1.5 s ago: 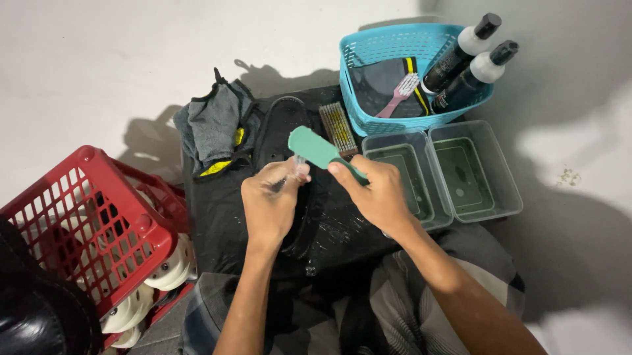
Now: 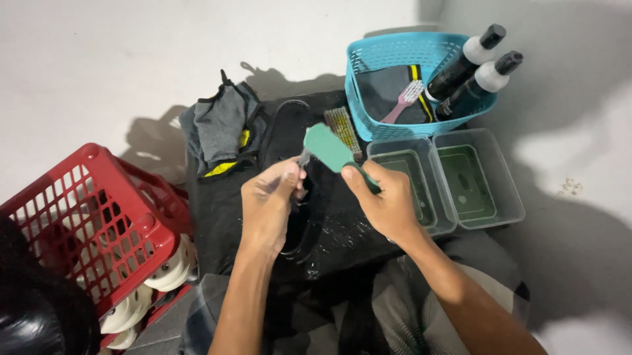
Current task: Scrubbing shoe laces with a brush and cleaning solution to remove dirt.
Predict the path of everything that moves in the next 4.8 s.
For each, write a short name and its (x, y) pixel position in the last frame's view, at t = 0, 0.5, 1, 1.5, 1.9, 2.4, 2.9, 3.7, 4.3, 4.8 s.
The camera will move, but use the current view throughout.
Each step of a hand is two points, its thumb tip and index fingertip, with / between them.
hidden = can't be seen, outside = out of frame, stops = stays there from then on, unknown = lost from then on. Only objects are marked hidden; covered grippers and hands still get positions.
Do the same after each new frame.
green scrub brush: (336, 156) (329, 163) (331, 160) (337, 157) (332, 163) (329, 166) (334, 159) (328, 172) (346, 145) (345, 148)
soapy dark shoelace bundle: (300, 168) (296, 178) (299, 176) (300, 172) (296, 180) (287, 187) (299, 176) (293, 176) (306, 168) (305, 173)
left hand: (298, 169)/(305, 162) (304, 173)/(310, 176) (303, 172)/(315, 184) (300, 173)/(311, 179) (303, 175)/(315, 178) (301, 173)/(312, 184) (305, 173)/(316, 182) (304, 174)/(311, 177) (295, 175)/(309, 188) (291, 170)/(299, 194)
right hand: (349, 169)/(370, 199) (341, 175)/(364, 198) (344, 170)/(365, 196) (349, 166)/(365, 198) (344, 175)/(366, 199) (341, 176)/(364, 203) (348, 167)/(369, 195) (339, 179)/(365, 203) (359, 157)/(374, 190) (349, 164)/(375, 189)

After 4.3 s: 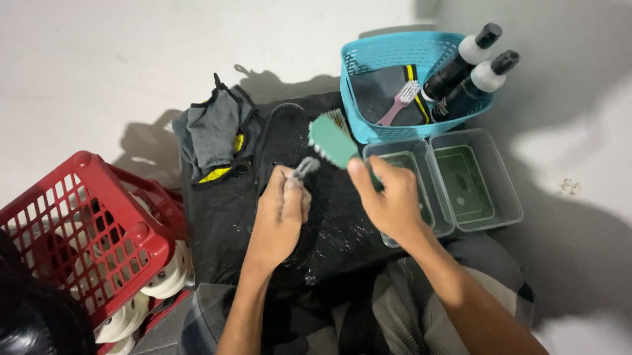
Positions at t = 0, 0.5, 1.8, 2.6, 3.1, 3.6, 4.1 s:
green scrub brush: (341, 150) (339, 153) (313, 188) (306, 208) (320, 183) (314, 208) (321, 208)
soapy dark shoelace bundle: (300, 174) (299, 179) (272, 187) (261, 190) (274, 200) (279, 194) (248, 187)
left hand: (289, 182)/(304, 194) (284, 177)/(294, 201) (276, 173)/(273, 180) (259, 163)/(300, 158) (267, 163)/(307, 150) (278, 165)/(317, 155) (226, 156)/(254, 149)
right hand: (354, 161)/(370, 195) (344, 169)/(371, 194) (322, 198)/(356, 215) (315, 219)/(353, 225) (329, 191)/(366, 213) (321, 216)/(363, 226) (330, 217)/(373, 217)

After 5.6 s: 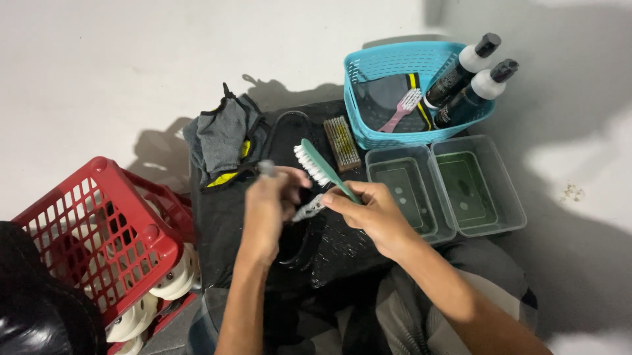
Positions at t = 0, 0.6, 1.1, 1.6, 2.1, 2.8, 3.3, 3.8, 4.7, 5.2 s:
green scrub brush: (324, 170) (325, 161) (313, 182) (311, 175) (329, 159) (316, 170) (315, 171) (320, 179) (312, 196) (310, 203)
soapy dark shoelace bundle: (296, 205) (299, 189) (284, 191) (288, 189) (290, 183) (293, 183) (292, 184) (270, 185) (273, 203) (276, 209)
left hand: (287, 178)/(304, 183) (295, 189)/(321, 194) (280, 185)/(294, 200) (289, 182)/(282, 204) (289, 186)/(280, 204) (291, 184)/(283, 203) (292, 184)/(283, 205) (286, 170)/(283, 190) (272, 169)/(308, 157) (282, 169)/(316, 161)
right hand: (323, 200)/(321, 200) (324, 187)/(323, 193) (328, 195)/(325, 207) (324, 189)/(326, 199) (340, 175)/(336, 182) (326, 184)/(334, 193) (325, 182)/(332, 193) (332, 192)/(336, 203) (326, 204)/(317, 193) (323, 208)/(315, 206)

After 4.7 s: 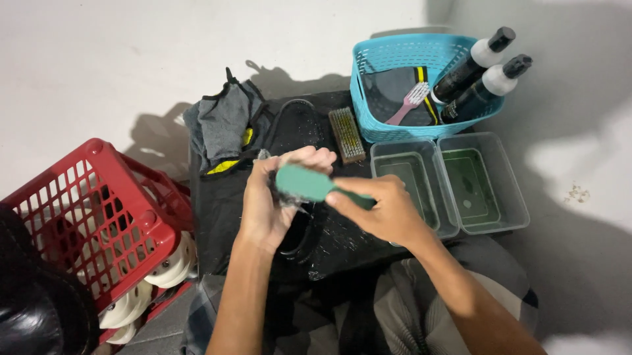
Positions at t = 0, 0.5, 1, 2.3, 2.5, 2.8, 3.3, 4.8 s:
green scrub brush: (318, 186) (316, 193) (318, 214) (319, 203) (319, 185) (318, 191) (325, 190) (304, 186)
soapy dark shoelace bundle: (276, 193) (280, 199) (275, 187) (281, 185) (284, 201) (285, 204) (279, 188) (278, 189)
left hand: (277, 157)/(314, 147) (288, 158)/(322, 151) (283, 157)/(319, 147) (285, 161)/(321, 154) (290, 161)/(325, 154) (288, 159)/(325, 153) (284, 158)/(323, 141) (271, 149)/(293, 116)
right hand: (333, 196)/(323, 184) (330, 200)/(321, 198) (330, 221)/(343, 225) (337, 183)/(372, 213) (343, 168)/(366, 205) (341, 171)/(369, 206) (348, 173)/(371, 211) (303, 217)/(306, 214)

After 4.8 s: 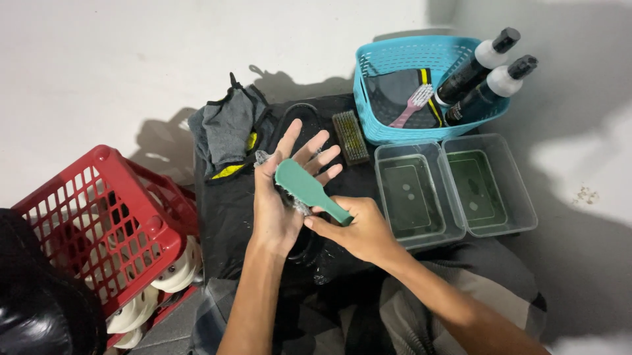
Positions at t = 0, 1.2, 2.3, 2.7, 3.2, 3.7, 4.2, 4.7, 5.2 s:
green scrub brush: (310, 191) (335, 167) (318, 177) (316, 208) (320, 210) (324, 212) (325, 219) (324, 193) (327, 206)
soapy dark shoelace bundle: (284, 194) (318, 184) (285, 190) (277, 183) (280, 188) (283, 192) (283, 194) (286, 202) (286, 191)
left hand: (277, 155)/(298, 122) (329, 195)/(330, 207) (277, 155)/(319, 154) (290, 165)/(326, 155) (292, 166)/(330, 158) (294, 166)/(331, 158) (292, 164)/(330, 156) (294, 164)/(332, 159) (295, 166)/(336, 158)
right hand: (309, 222)/(312, 219) (335, 191)/(339, 204) (323, 190)/(328, 211) (329, 214)/(357, 232) (335, 196)/(366, 227) (338, 202)/(370, 228) (339, 205)/(376, 227) (342, 189)/(369, 216) (341, 197)/(372, 222)

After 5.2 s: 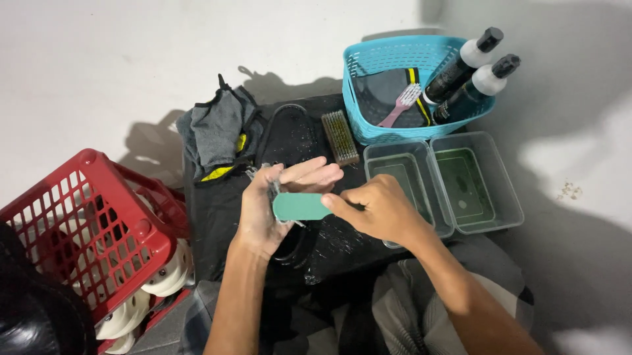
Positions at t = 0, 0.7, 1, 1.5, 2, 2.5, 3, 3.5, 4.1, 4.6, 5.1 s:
green scrub brush: (314, 206) (317, 200) (314, 216) (316, 189) (314, 211) (312, 189) (313, 206) (315, 185) (316, 194) (311, 208) (307, 208)
right hand: (328, 196)/(359, 220) (331, 194)/(362, 225) (329, 203)/(364, 231) (330, 182)/(359, 216) (326, 201)/(364, 229) (328, 183)/(360, 218) (328, 199)/(361, 227) (330, 181)/(368, 214) (332, 188)/(363, 222) (327, 201)/(361, 227) (322, 201)/(359, 226)

